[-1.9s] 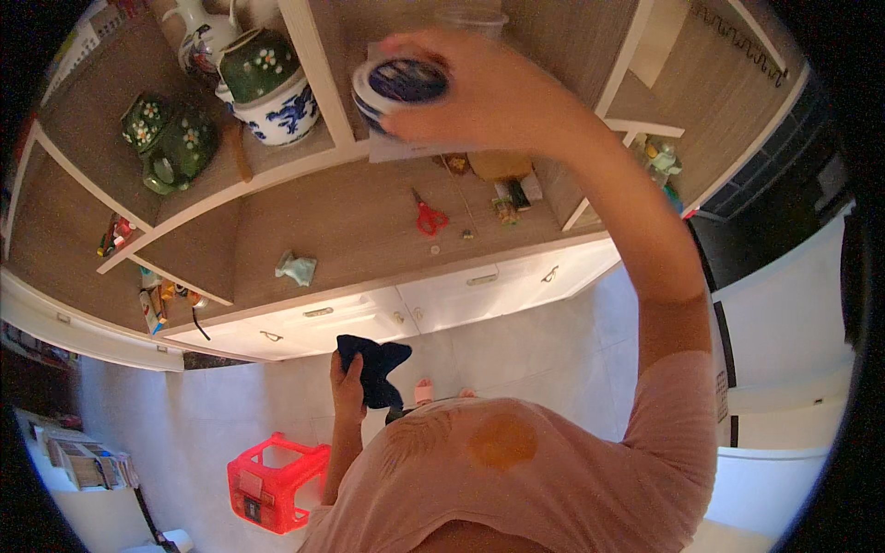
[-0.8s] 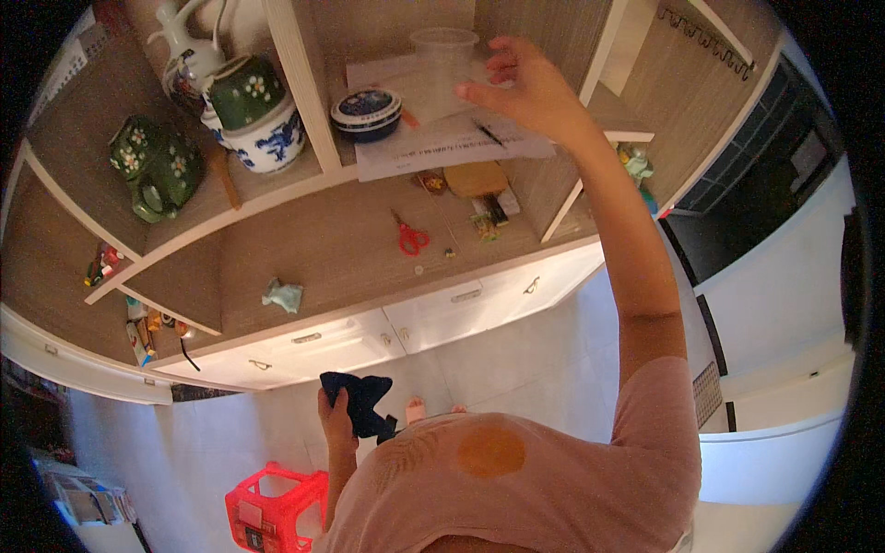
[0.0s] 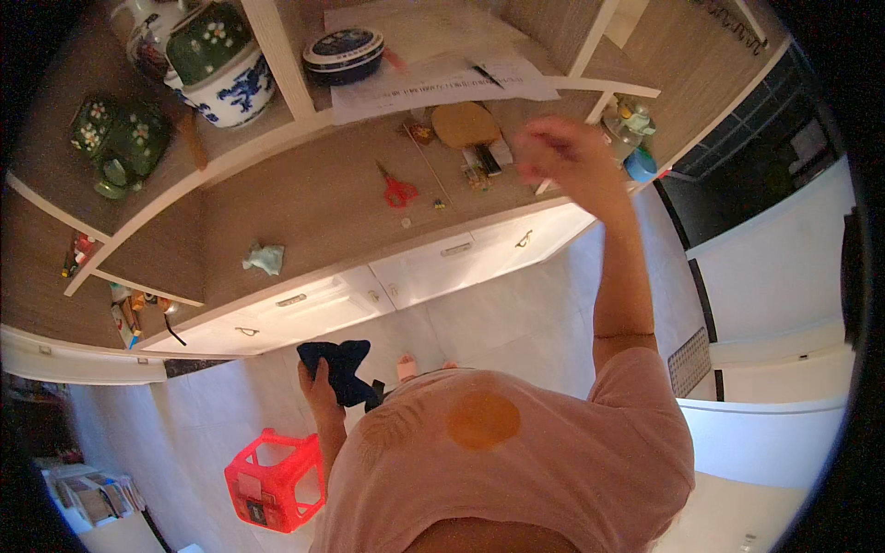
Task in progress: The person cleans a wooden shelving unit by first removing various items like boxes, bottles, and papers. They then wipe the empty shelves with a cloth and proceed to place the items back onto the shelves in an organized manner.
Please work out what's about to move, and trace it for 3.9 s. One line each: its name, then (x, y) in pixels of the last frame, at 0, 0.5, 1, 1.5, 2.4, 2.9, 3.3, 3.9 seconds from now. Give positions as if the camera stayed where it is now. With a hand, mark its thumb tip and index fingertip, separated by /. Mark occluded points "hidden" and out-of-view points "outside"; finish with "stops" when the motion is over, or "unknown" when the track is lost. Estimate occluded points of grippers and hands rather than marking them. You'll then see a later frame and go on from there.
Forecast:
table tennis paddle: (467, 130) (474, 135) (502, 156) outside (375, 13) stops
red-handled scissors: (396, 188) (396, 188) (396, 188) (396, 188) (396, 188) (398, 181) (397, 253) (490, 46)
dark blue cloth: (336, 368) (325, 374) (343, 355) (364, 339) (352, 360) (340, 363) (335, 344) (353, 339)
left hand: (323, 358)/(318, 352) (311, 368)/(304, 361) (331, 348)/(326, 343) (352, 332)/(347, 324) (341, 354)/(335, 346) (327, 357)/(322, 351) (325, 337)/(321, 330) (341, 333)/(336, 324)
right hand: (524, 138)/(521, 135) (486, 160)/(499, 154) (556, 188)/(554, 204) (590, 30)/(560, 55) (421, 207)/(424, 194) (405, 199)/(414, 188) (419, 271)/(418, 245) (516, 102)/(519, 95)

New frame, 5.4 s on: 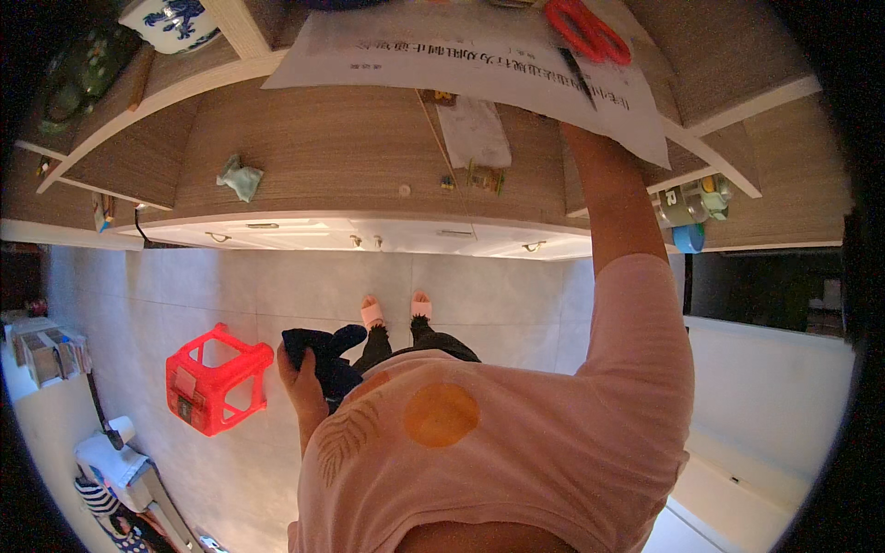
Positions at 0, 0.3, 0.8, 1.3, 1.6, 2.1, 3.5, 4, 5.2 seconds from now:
small yellow binder clip: (447, 181) (447, 181) (447, 181) (470, 141) (494, 103) (558, 5) (536, 10) stops
dark trading card: hidden hidden (433, 94) (424, 99) (424, 99) (424, 99) (431, 92) (444, 144) (444, 144)
dark blue cloth: (324, 355) (321, 363) (316, 356) (311, 340) (310, 330) (322, 320) (308, 354) (313, 346) (328, 314)
left hand: (307, 348)/(294, 337) (306, 354)/(295, 345) (302, 350)/(293, 342) (298, 329)/(291, 319) (302, 318)/(296, 307) (312, 310)/(305, 297) (297, 346)/(289, 337) (300, 339)/(293, 328) (315, 303)/(311, 292)
right hand: (571, 105)/(577, 104) (584, 116)/(590, 114) (460, 106)/(463, 96) (452, 191)/(449, 179) (560, 260)/(545, 223) (582, 18)/outside (438, 73)/(446, 74) (482, 81)/(489, 82) (737, 90)/(732, 96)

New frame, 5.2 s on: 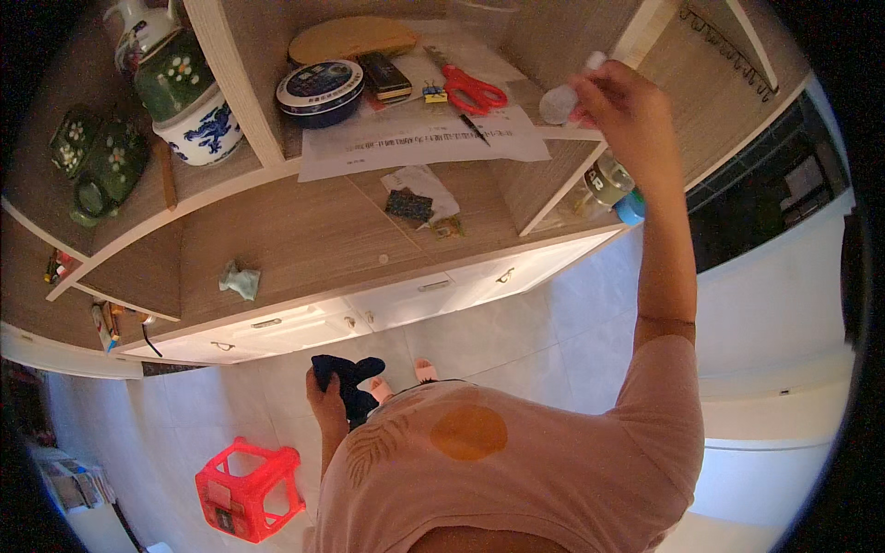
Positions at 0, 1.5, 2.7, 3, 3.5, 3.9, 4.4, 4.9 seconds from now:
translucent plastic spoon: (567, 95) (547, 89) stops
small white paper slip: (423, 189) (423, 189) (423, 189) (424, 167) (412, 229) outside hidden hidden
small yellowish clear wrapper: (447, 227) (435, 195) (414, 192) stops
dark blue cloth: (347, 382) (339, 395) (338, 405) (336, 407) (337, 392) (338, 377) (327, 399) (318, 400)
left hand: (334, 375)/(328, 366) (326, 388)/(316, 378) (324, 400)/(315, 391) (325, 405)/(316, 396) (324, 388)/(313, 378) (328, 374)/(321, 365) (315, 392)/(307, 384) (306, 395)/(298, 387)
right hand: (580, 81)/(581, 86) (431, 205)/(433, 186) (423, 169)/(425, 158) (440, 141)/(442, 133) (451, 209)/(450, 206) (550, 41)/(560, 32) (367, 102)/(377, 79) (433, 276)/(440, 279)

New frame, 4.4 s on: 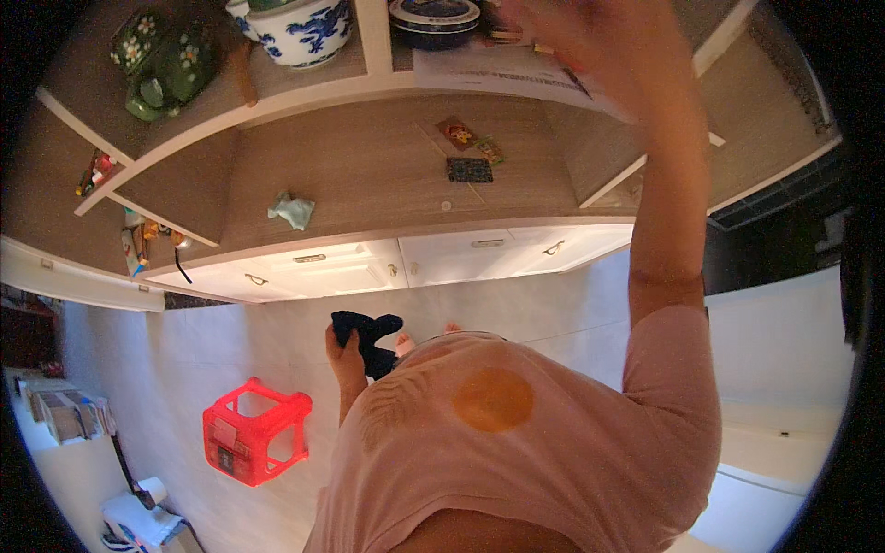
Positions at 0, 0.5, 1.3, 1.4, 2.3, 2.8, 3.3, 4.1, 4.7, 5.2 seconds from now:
dark trading card: (469, 170) (469, 170) (469, 170) (469, 170) (469, 170) (469, 170) (469, 170) (480, 135) (453, 218) (450, 214)
dark blue cloth: (366, 337) (358, 336) (406, 307) (428, 309) (521, 339) (475, 365) (348, 420) (342, 379) (345, 370) (352, 383)
left hand: (356, 327)/(349, 318) (346, 328)/(339, 319) (402, 294)/(399, 281) (421, 295)/(418, 283) (508, 332)/(502, 320) (457, 362)/(446, 350) (337, 416)/(325, 408) (330, 376)/(320, 368) (335, 367)/(327, 359) (337, 376)/(326, 370)
right hand: (517, 30)/(527, 13) (505, 233)/(510, 237) (615, 376)/(606, 375) (642, 369)/(634, 368) (631, 234)/(632, 237) (533, 194)/(535, 184) (493, 147)/(498, 140) (475, 136)/(485, 130) (460, 218)/(463, 203) (458, 217)/(452, 210)

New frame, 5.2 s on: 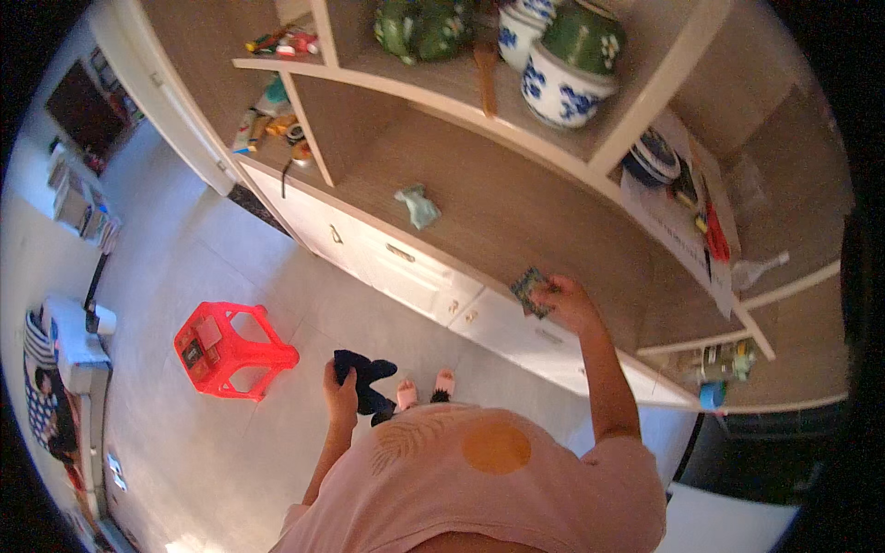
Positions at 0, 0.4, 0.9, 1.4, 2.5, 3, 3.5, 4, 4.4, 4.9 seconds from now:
dark trading card: (532, 292) (517, 303) (486, 316) (366, 308) (503, 404) (660, 441) (797, 284) (642, 361) (504, 309) (329, 282)
dark blue cloth: (364, 380) (358, 350) (362, 370) (282, 352) (473, 362) (624, 409) (767, 316) (752, 333) stops
left hand: (354, 367)/(346, 356) (354, 348)/(349, 344) (351, 365)/(355, 354) (267, 341)/(266, 338) (477, 350)/(485, 335) (649, 388)/(652, 370) (745, 326)/(744, 331) (621, 337)/(635, 363) (471, 288)/(509, 294) (338, 293)/(350, 285)
right hand: (535, 298)/(532, 289) (524, 306)/(512, 294) (492, 318)/(481, 307) (376, 310)/(371, 300) (492, 407)/(497, 392) (652, 448)/(659, 446) (802, 295)/(806, 281) (638, 370)/(649, 355) (508, 326)/(518, 304) (343, 299)/(358, 273)

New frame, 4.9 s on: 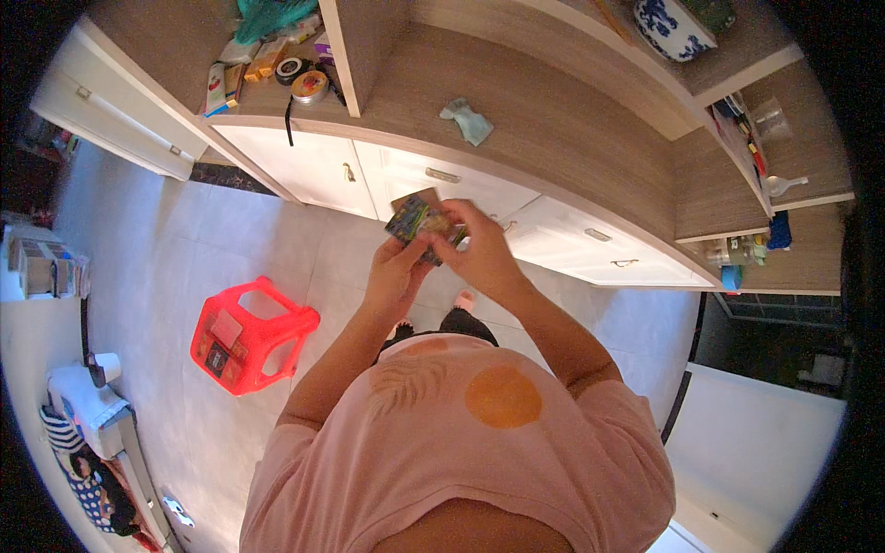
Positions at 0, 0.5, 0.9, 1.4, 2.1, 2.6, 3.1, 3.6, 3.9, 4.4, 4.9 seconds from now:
dark trading card: (419, 224) (323, 276) (318, 288) (329, 280) (329, 284) (345, 286) (323, 290) (319, 302) (327, 298) (336, 288) (332, 287)
light green wiping cloth: (467, 120) (464, 118) (444, 104) (469, 115) (442, 127) (368, 123) (389, 76) (422, 34) (420, 43) (483, 49) (414, 44)
left hand: (423, 234)/(431, 221) (318, 279)/(320, 267) (311, 291)/(315, 279) (323, 283)/(327, 272) (323, 285)/(328, 275) (339, 288)/(343, 278) (317, 294)/(322, 285) (312, 304)/(319, 297) (320, 301)/(326, 294) (328, 289)/(336, 282) (326, 290)/(332, 283)
right hand: (435, 239)/(443, 206) (464, 115)/(466, 108) (462, 94)/(448, 94) (478, 101)/(476, 105) (445, 139)/(443, 123) (380, 126)/(370, 118) (395, 90)/(393, 87) (430, 42)/(422, 30) (431, 42)/(424, 32) (487, 47)/(493, 41) (431, 54)/(434, 47)

